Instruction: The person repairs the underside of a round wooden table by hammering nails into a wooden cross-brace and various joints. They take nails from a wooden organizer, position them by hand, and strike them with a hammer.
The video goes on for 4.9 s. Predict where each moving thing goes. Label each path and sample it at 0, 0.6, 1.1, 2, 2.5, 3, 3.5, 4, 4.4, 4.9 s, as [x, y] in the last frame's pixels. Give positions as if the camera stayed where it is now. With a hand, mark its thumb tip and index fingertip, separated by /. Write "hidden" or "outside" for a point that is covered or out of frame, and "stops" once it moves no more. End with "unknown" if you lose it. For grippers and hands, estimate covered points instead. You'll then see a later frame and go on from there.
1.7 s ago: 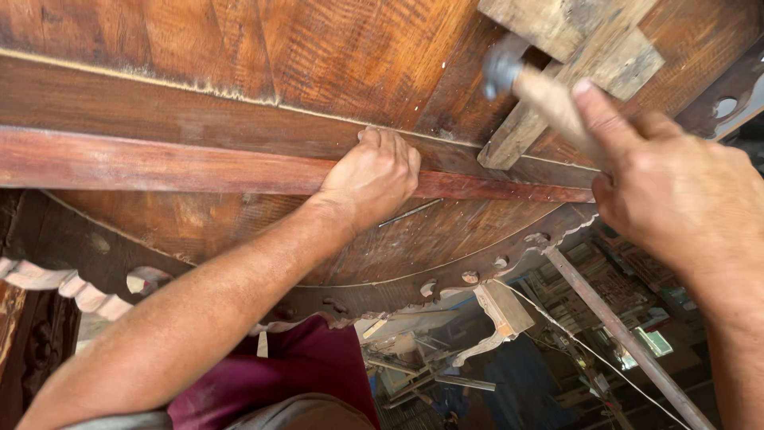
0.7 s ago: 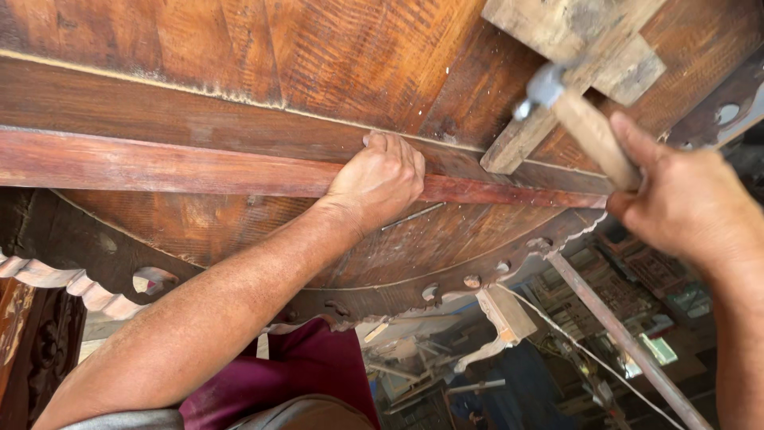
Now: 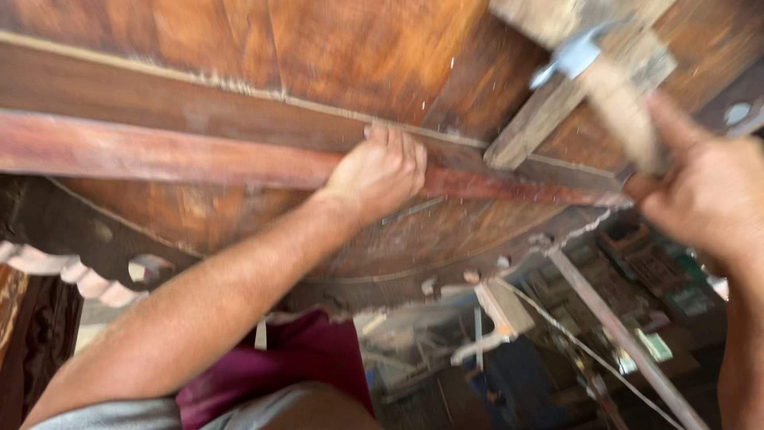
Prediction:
claw hammer with wooden handle: [621, 110] [558, 161] [579, 155] [554, 145] [594, 127] [604, 108] [567, 169] [535, 178] [548, 168] [577, 143]
right hand: [631, 197]/[639, 114] [600, 203]/[597, 117] [609, 220]/[613, 163] [604, 182]/[615, 96] [616, 218]/[618, 125] [614, 197]/[642, 107] [576, 223]/[590, 138] [560, 219]/[585, 128] [576, 236]/[581, 148] [575, 217]/[602, 116]

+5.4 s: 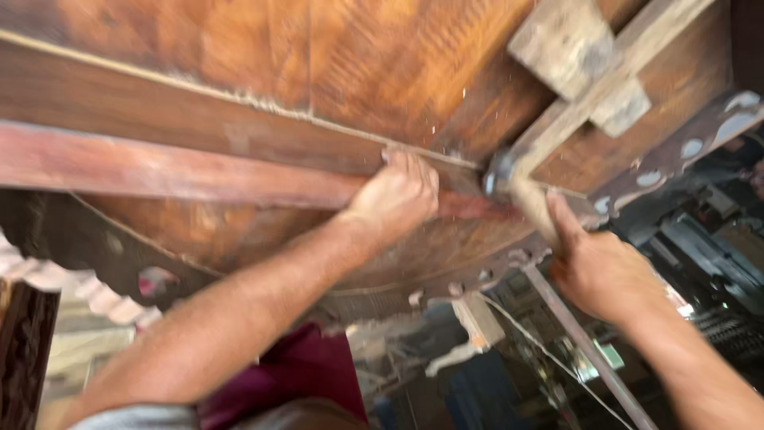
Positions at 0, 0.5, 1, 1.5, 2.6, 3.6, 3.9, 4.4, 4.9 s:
claw hammer with wooden handle: [535, 208] [576, 166] [559, 186] [534, 215] [528, 208] [467, 254] [460, 243] [514, 291] [642, 226]
thin metal nail punch: [418, 231] [418, 231] [418, 231] [418, 231] [418, 231] [418, 231] [417, 225] [484, 186] [505, 150]
left hand: [417, 189]/[412, 164] [419, 194]/[409, 172] [416, 194]/[410, 171] [419, 198]/[411, 177] [411, 188]/[405, 165] [426, 238]/[450, 207] [404, 243]/[403, 229] [497, 213]/[495, 205] [507, 174]/[505, 164]
right hand: [567, 247]/[584, 168] [580, 234]/[608, 152] [560, 254]/[580, 185] [556, 273]/[565, 196] [551, 255]/[550, 174] [453, 255]/[464, 248] [444, 251]/[457, 240] [495, 305]/[507, 293] [635, 275]/[670, 230]

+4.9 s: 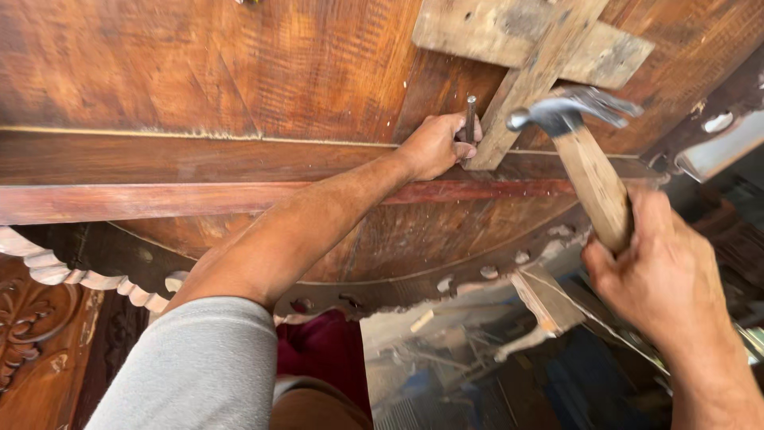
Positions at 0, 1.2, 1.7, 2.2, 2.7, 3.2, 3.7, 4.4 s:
claw hammer with wooden handle: [596, 188] [531, 100] [584, 56] [573, 59] [628, 41] [647, 53] [649, 71] [561, 93]
thin metal nail punch: [469, 125] [471, 130] [475, 148] [469, 132] stops
left hand: [474, 150]/[471, 140] [471, 154]/[470, 148] [468, 170]/[472, 166] [470, 157]/[468, 151] stops
right hand: [591, 242]/[626, 189] [576, 140]/[569, 48] [580, 141]/[582, 34] [585, 127]/[585, 19] [563, 150]/[585, 23] [577, 156]/[605, 51] [600, 144]/[632, 52] [603, 161]/[627, 75]

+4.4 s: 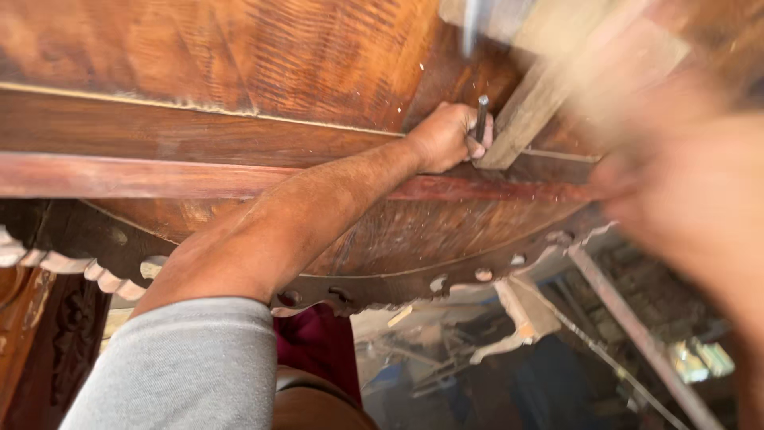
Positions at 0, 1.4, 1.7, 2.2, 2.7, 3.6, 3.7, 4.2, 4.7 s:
claw hammer with wooden handle: [603, 78] [485, 217] [485, 218] [483, 216] [481, 217] [492, 229] [496, 235] [518, 298] [531, 346]
thin metal nail punch: [480, 123] [407, 231] [407, 231] [407, 231] [407, 231] [407, 231] [407, 231] [403, 233] [401, 311]
left hand: [481, 150]/[482, 146] [546, 156]/[559, 98] [533, 152]/[555, 97] [530, 149]/[553, 91] [529, 147]/[551, 84] [520, 130]/[547, 75] [518, 137]/[557, 98] [391, 239]/[395, 228] [392, 319]/[393, 309]
right hand: [643, 158]/[685, 60] [454, 226]/[497, 221] [456, 227]/[496, 222] [454, 224]/[495, 218] [454, 224]/[495, 219] [482, 244]/[511, 211] [490, 254]/[507, 222] [506, 318]/[513, 299] [522, 362]/[533, 340]

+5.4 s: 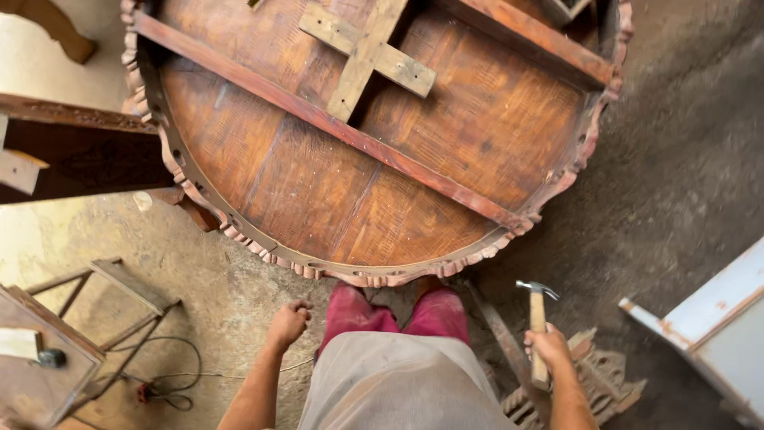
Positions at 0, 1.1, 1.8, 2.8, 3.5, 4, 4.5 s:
claw hammer with wooden handle: [538, 325] [658, 306] [749, 217] outside outside outside outside
thin metal nail punch: hidden [390, 318] [480, 314] [640, 192] [620, 132] outside outside
left hand: [303, 312]/[311, 308] [396, 319]/[398, 320] [468, 298]/[469, 301] [648, 186]/[636, 187] [622, 123]/[625, 130] outside outside
right hand: [524, 331]/[525, 328] [648, 314]/[645, 312] [742, 237]/[738, 235] outside outside outside outside

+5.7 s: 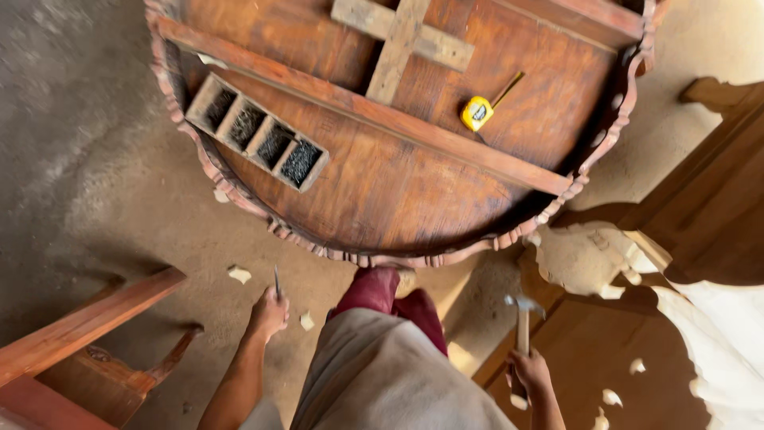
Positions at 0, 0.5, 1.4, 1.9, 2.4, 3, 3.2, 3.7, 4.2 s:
claw hammer with wooden handle: [523, 342] [506, 248] [504, 111] [491, 85] [479, 92] [505, 61] [470, 65] [474, 58] [472, 65]
thin metal nail punch: [278, 287] [321, 190] [398, 54] [419, 68] [413, 64] [416, 66] [415, 71] [418, 65] [419, 66]
left hand: [286, 297]/[284, 296] [326, 203]/[319, 187] [402, 61]/[401, 58] [416, 77]/[415, 70] [419, 69]/[414, 73] [416, 76]/[413, 72] [416, 78]/[410, 77] [417, 75]/[412, 69] [418, 75]/[413, 70]
right hand: [508, 353]/[511, 357] [499, 266]/[509, 259] [502, 130]/[511, 120] [490, 105]/[493, 89] [480, 107]/[482, 91] [496, 73]/[501, 46] [481, 87]/[479, 50] [482, 81]/[483, 48] [483, 84]/[481, 55]

